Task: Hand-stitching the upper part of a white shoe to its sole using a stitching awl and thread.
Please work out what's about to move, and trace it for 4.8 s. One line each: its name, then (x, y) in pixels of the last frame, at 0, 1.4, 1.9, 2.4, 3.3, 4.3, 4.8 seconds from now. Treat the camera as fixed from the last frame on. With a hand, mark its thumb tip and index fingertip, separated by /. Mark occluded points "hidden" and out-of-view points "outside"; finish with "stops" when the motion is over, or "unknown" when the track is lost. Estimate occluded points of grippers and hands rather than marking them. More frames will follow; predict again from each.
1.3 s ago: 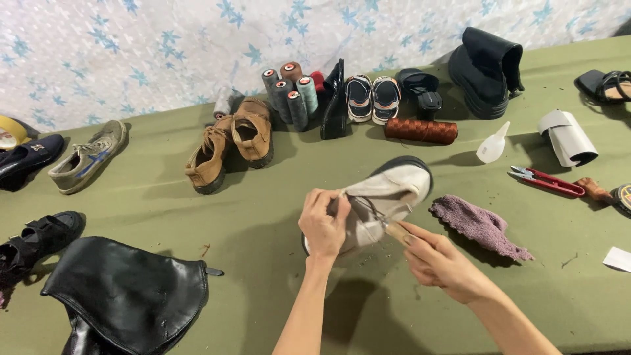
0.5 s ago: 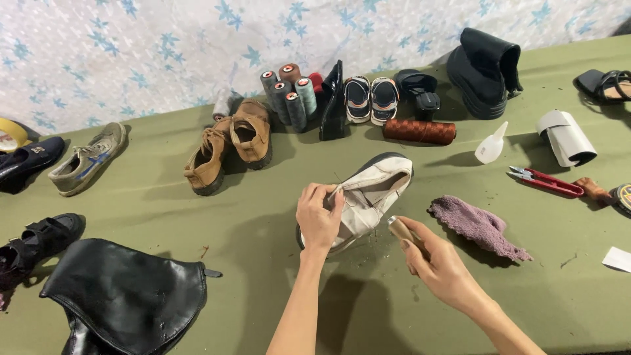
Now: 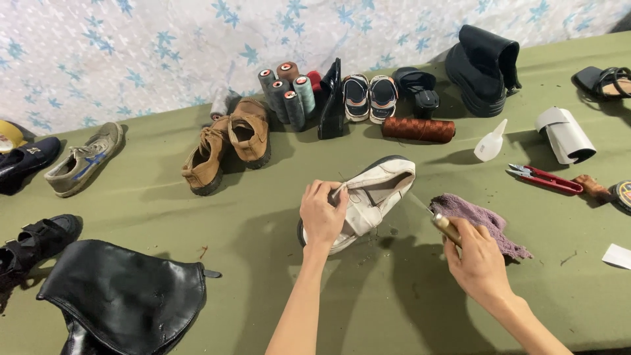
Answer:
wooden-handled stitching awl: (446, 227) (471, 244) stops
left hand: (344, 190)/(340, 192) (362, 213)/(357, 205) (359, 213)/(359, 209) stops
right hand: (449, 241)/(448, 227) (371, 197)/(374, 199) (373, 189)/(376, 194) (373, 191)/(375, 195) (367, 196)/(373, 192) (364, 188)/(362, 195) (367, 189)/(368, 192)

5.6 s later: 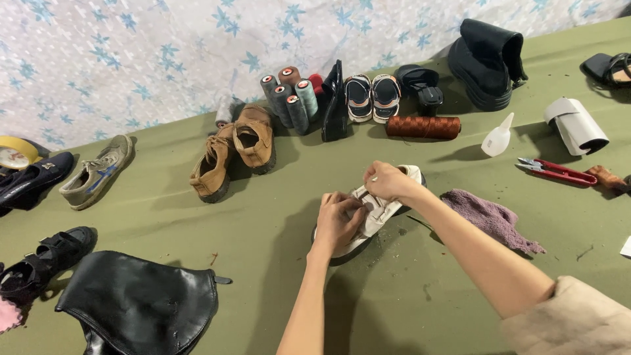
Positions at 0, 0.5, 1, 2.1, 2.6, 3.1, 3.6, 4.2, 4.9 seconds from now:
left hand: (364, 212)/(363, 209) (365, 214)/(362, 209) (361, 196)/(362, 196) (355, 195)/(361, 189) (364, 194)/(364, 190) (365, 197)/(362, 196) (360, 193)/(359, 195) (356, 193)/(355, 194) (368, 191)/(365, 188)
right hand: (369, 188)/(368, 187) (378, 190)/(373, 186) (381, 189)/(373, 190) (359, 178)/(343, 176) (363, 176)/(348, 173) (368, 188)/(358, 189) (372, 189)/(362, 187) (369, 195)/(364, 192) (373, 198)/(366, 191)

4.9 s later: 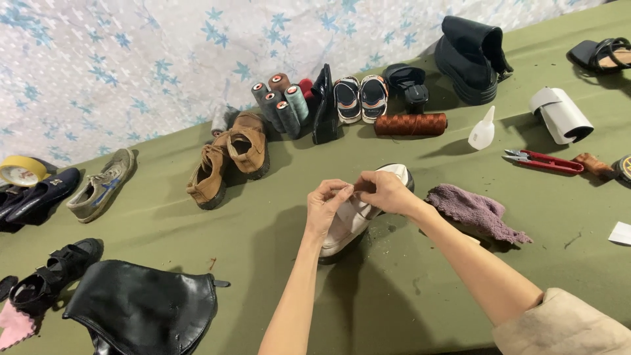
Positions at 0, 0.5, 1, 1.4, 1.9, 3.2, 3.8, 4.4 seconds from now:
thin brown stitching thread: (353, 189) (354, 184) (354, 199) (358, 200) (359, 201) hidden hidden hidden
left hand: (355, 190)/(352, 187) (355, 183)/(352, 177) (334, 196)/(331, 206) (334, 214)/(332, 206) (330, 198)/(326, 203) (359, 178)/(354, 182) (356, 177)/(352, 181) (354, 176)/(350, 182)
right hand: (361, 196)/(354, 190) (362, 194)/(353, 188) (364, 200)/(359, 196) (371, 206)/(366, 204) (369, 209)/(365, 206) (382, 227)/(373, 213) (386, 205)/(377, 204) (390, 200)/(383, 207)

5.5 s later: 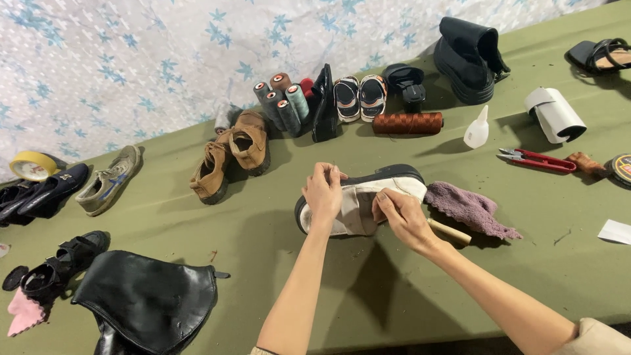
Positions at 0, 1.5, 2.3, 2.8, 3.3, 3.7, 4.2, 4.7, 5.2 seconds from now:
white loafer with black sole: (359, 202) (362, 204) (359, 205) (355, 205) (352, 217) (354, 219) (357, 218) (353, 219) (359, 224)
thin brown stitching thread: hidden (348, 179) (344, 172) (334, 175) (329, 185) hidden hidden hidden hidden
left hand: (335, 168)/(335, 174) (327, 165)/(332, 170) (313, 151)/(316, 154) (300, 162)/(302, 164) (295, 173)/(297, 176) (315, 175)/(315, 168) (335, 203)/(335, 206) (331, 205)/(339, 199) (337, 196)/(339, 196)
right hand: (380, 194)/(372, 212) (384, 206)/(364, 183) (372, 189)/(359, 178) (368, 188)/(355, 178) (359, 197)/(350, 192) (364, 205)/(366, 203) (366, 207)/(369, 208) (366, 213)/(369, 215) (374, 227)/(377, 222)

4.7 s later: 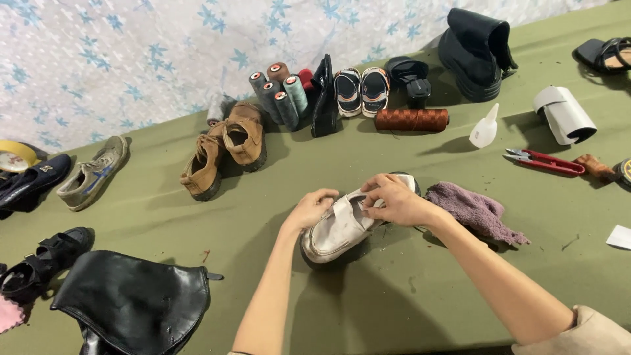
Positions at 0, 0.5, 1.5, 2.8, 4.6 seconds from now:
white loafer with black sole: (353, 219) (360, 225) (382, 244) (370, 230) (354, 225)
left hand: (329, 203)/(338, 196) (336, 194)/(339, 194) (375, 222)/(376, 220) (343, 196)/(333, 180) outside
right hand: (367, 213)/(370, 215) (376, 227)/(379, 222) (411, 254)/(417, 250) (386, 208)/(384, 180) unknown

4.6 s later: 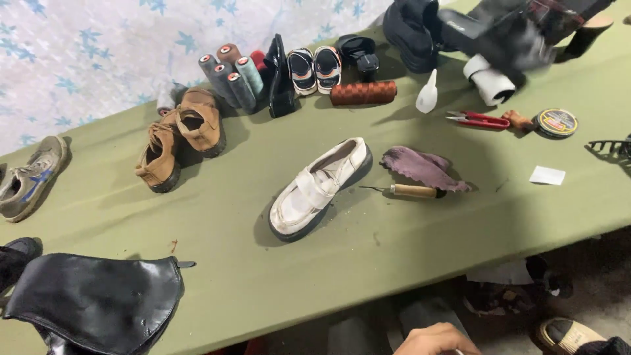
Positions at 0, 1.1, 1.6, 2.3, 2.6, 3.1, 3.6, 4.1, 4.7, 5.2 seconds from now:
white loafer with black sole: (319, 189) (319, 189) (323, 183) (304, 171) (303, 171) (306, 176) (317, 174) (322, 179) (324, 177) (318, 181)
wooden-handled stitching awl: (409, 190) (409, 190) (402, 191) (378, 157) (364, 131) (358, 149) (372, 151) (376, 159) (374, 159) (343, 162)
left hand: (468, 354)/outside (369, 306)/(375, 280) (328, 216)/(294, 184) (303, 184)/(264, 158) (278, 182)/(254, 184) (298, 214)/(258, 186) (289, 207)/(258, 179) (300, 196)/(268, 186) (311, 189)/(287, 176) (302, 188)/(286, 181)

